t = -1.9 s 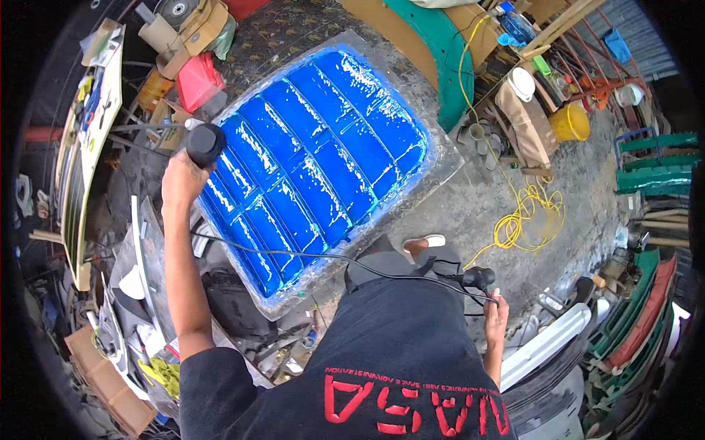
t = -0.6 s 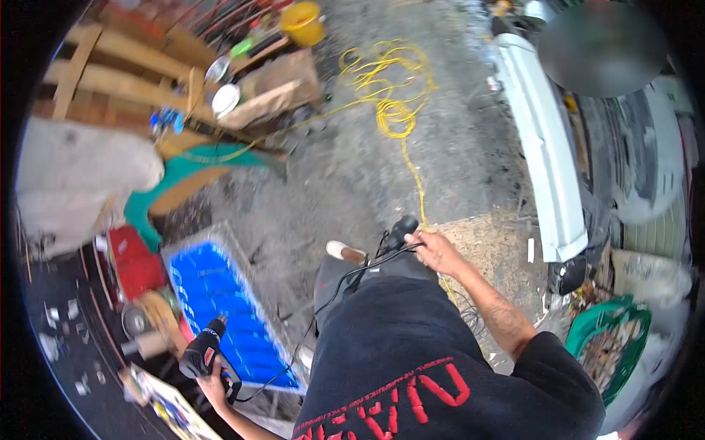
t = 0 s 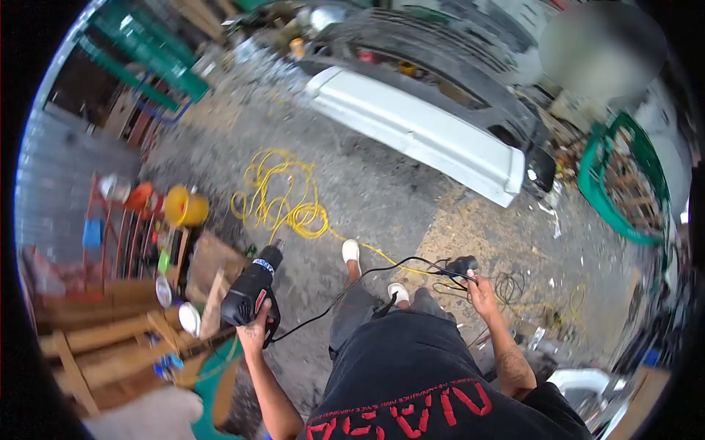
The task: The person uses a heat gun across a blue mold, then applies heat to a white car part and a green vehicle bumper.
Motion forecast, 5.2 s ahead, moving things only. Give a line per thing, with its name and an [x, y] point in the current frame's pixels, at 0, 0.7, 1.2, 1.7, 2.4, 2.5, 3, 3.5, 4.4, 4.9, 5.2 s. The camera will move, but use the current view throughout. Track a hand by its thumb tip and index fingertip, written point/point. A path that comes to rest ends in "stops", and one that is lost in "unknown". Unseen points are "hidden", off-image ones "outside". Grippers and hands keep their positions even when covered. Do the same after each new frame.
black heat gun: [252, 287] [332, 143] [431, 185] [463, 209] [408, 176] [414, 180] [448, 198] [468, 206] [443, 198] [434, 200] [432, 203]
black extension socket with plug and cord: [462, 267] [448, 325] [437, 335] [440, 334] [444, 331] [447, 339] [452, 354] hidden hidden hidden [455, 347]
left hand: [268, 303]/[261, 300] [343, 161]/[341, 154] [432, 209]/[424, 200] [453, 229]/[455, 220] [406, 196]/[405, 190] [412, 198]/[410, 192] [441, 217]/[440, 210] [461, 222]/[462, 212] [437, 216]/[436, 204] [430, 219]/[424, 209] [431, 221]/[427, 216]
right hand: [469, 274]/[467, 285] [455, 336]/[447, 338] [446, 341]/[435, 344] [434, 352]/[420, 358] [451, 335]/[440, 342] [451, 337]/[440, 345] [454, 352]/[443, 358] [443, 362]/[433, 373] [452, 351]/[443, 361] [454, 355]/[446, 364] [457, 348]/[448, 356]

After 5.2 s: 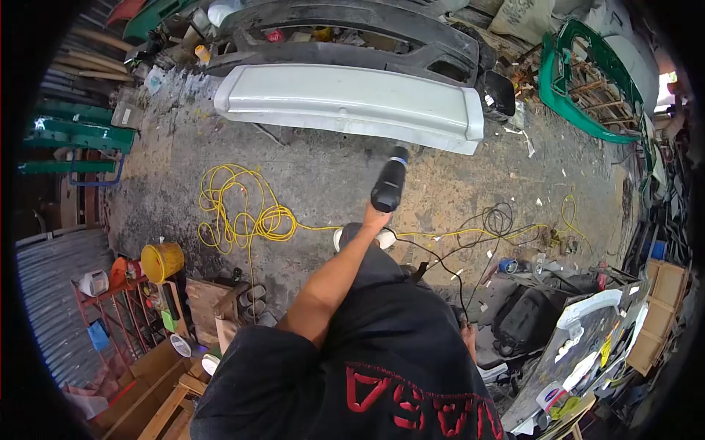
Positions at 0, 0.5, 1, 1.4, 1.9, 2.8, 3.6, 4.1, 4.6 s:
black heat gun: [390, 183] [335, 175] [377, 185] [376, 183] [288, 176] [270, 171] [315, 148] [350, 147] hidden
black extension socket with plug and cord: [459, 316] [450, 323] [448, 331] [448, 326] [449, 318] [444, 269] [399, 288] [371, 306] [411, 305]
left hand: [394, 203]/[388, 198] [350, 192]/[349, 194] [382, 206]/[377, 200] [385, 207]/[376, 197] [306, 190]/[305, 189] [289, 186]/[287, 176] [317, 170]/[317, 166] [345, 171]/[350, 167] [284, 153]/[282, 154]
right hand: [462, 318]/[455, 325] [457, 324]/[448, 333] [443, 333]/[444, 339] [445, 335]/[443, 343] [447, 321]/[445, 328] [444, 268]/[441, 277] [390, 283]/[386, 290] [367, 299]/[360, 304] [405, 300]/[399, 305]

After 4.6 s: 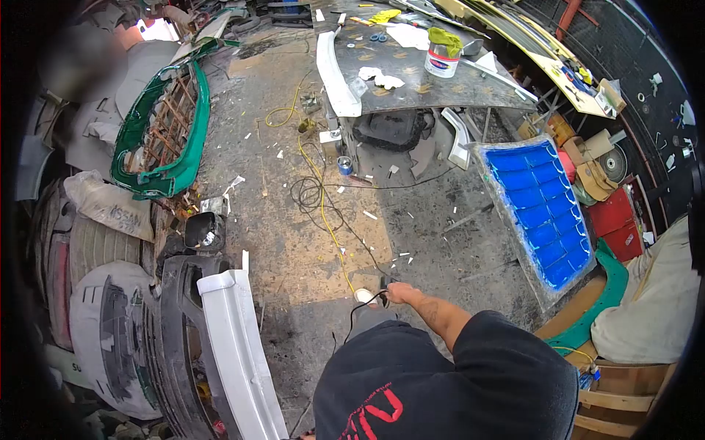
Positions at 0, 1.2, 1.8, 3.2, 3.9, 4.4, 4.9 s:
black heat gun: hidden [272, 395] [293, 426] [299, 415] outside outside [292, 411]
black extension socket with plug and cord: [387, 285] [398, 269] [383, 270] [367, 268] [363, 320] [370, 327] [373, 324]
left hand: [294, 419]/[297, 420] [287, 381]/[285, 384] [299, 404]/[300, 406] [310, 403]/[311, 404] outside [321, 429]/[319, 429] [309, 409]/[303, 404]
right hand: [382, 295]/[391, 294] [391, 276]/[401, 278] [379, 278]/[389, 279] [363, 270]/[374, 272] [361, 331]/[374, 324] [366, 338]/[379, 330] [370, 333]/[381, 325]

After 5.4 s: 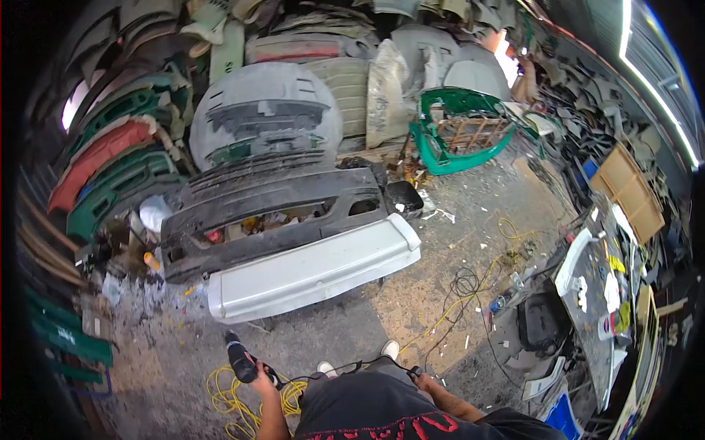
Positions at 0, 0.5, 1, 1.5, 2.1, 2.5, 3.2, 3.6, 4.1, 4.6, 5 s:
black heat gun: [241, 360] [256, 360] [305, 343] [233, 349] [305, 300] [385, 252] [384, 199] [301, 215] [367, 197] [408, 173] [357, 181]
black extension socket with plug and cord: [414, 373] [414, 370] [422, 373] [418, 368] [426, 361] [444, 359] [443, 342] [439, 334] [437, 330] [439, 356] [434, 342]
left hand: [258, 361]/[258, 363] [274, 365]/[272, 366] [317, 359]/[309, 352] [251, 357]/[244, 358] [318, 314]/[315, 318] [393, 265]/[386, 269] [394, 212]/[384, 219] [309, 233]/[300, 235] [375, 212]/[366, 214] [412, 189]/[401, 192] [362, 199]/[351, 202]
right hand: [409, 372]/[415, 380] [408, 372]/[413, 380] [416, 378]/[422, 383] [414, 370]/[420, 374] [428, 359]/[431, 366] [445, 355]/[443, 364] [446, 337]/[445, 348] [435, 326]/[431, 335] [440, 324]/[430, 330] [436, 355]/[432, 357] [432, 337]/[430, 340]

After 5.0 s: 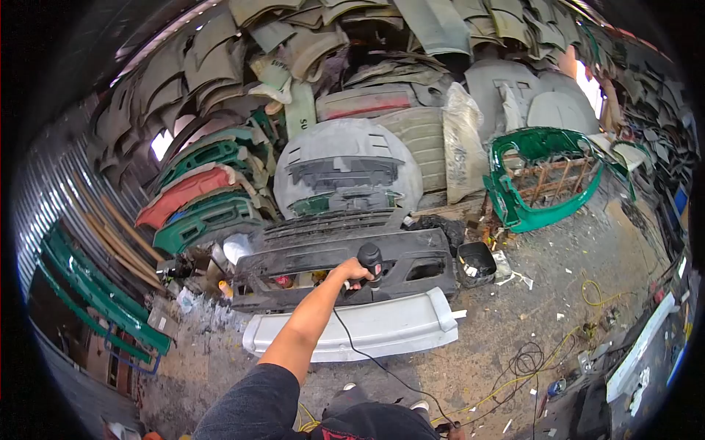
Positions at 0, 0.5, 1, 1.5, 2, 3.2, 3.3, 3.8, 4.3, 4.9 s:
black heat gun: [370, 260] [259, 281] [255, 274] [327, 260] [276, 271] [241, 304] [238, 311] [237, 350] [280, 356] [262, 345]
black extension socket with plug and cord: [446, 428] [429, 403] [403, 395] [417, 437] [401, 408] [395, 402] [396, 403] [403, 407] [413, 412] [407, 422]
left hand: [372, 279]/[362, 280] [262, 300]/[256, 298] [254, 291]/[254, 286] [322, 278]/[319, 276] [270, 285]/[268, 280] [236, 315]/[227, 314] [234, 322]/[224, 322] [239, 366]/[236, 357] [279, 371]/[276, 367] [270, 357]/[272, 361]
right hand: [446, 422]/[444, 424] [430, 402]/[435, 404] [400, 398]/[402, 405] [426, 437]/[424, 439] [402, 411]/[404, 421] [390, 410]/[394, 414] [392, 411]/[396, 414] [401, 416]/[406, 416] [418, 415]/[418, 420] [409, 423]/[409, 430]

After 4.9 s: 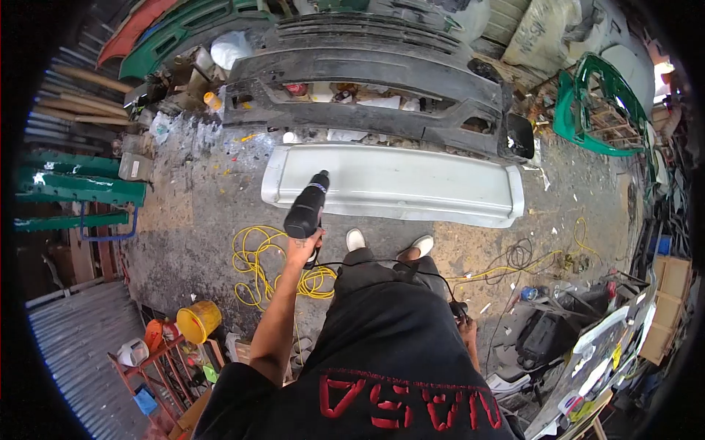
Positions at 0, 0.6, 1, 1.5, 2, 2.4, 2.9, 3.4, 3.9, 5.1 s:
black heat gun: [307, 208] [356, 209] [302, 202] [396, 215] [478, 229] [497, 201] [496, 198] [494, 193] [427, 192] [284, 223]
black extension socket with plug and cord: [458, 310] [460, 313] [459, 311] [472, 311] [497, 310] [509, 304] [502, 299] [502, 295] [494, 292] [472, 281]
left hand: [321, 230]/[322, 233] [363, 240]/[355, 228] [316, 220]/[316, 226] [397, 240]/[391, 242] [477, 251]/[469, 251] [497, 222]/[492, 225] [499, 218]/[494, 223] [499, 214]/[495, 217] [439, 210]/[436, 212] [307, 234]/[310, 238]
right hand: [462, 314]/[457, 318] [463, 317]/[458, 322] [462, 316]/[458, 318] [479, 316]/[473, 321] [503, 313]/[495, 318] [514, 307]/[506, 312] [509, 299]/[501, 306] [510, 296]/[501, 302] [501, 291]/[493, 299] [482, 283]/[476, 289]

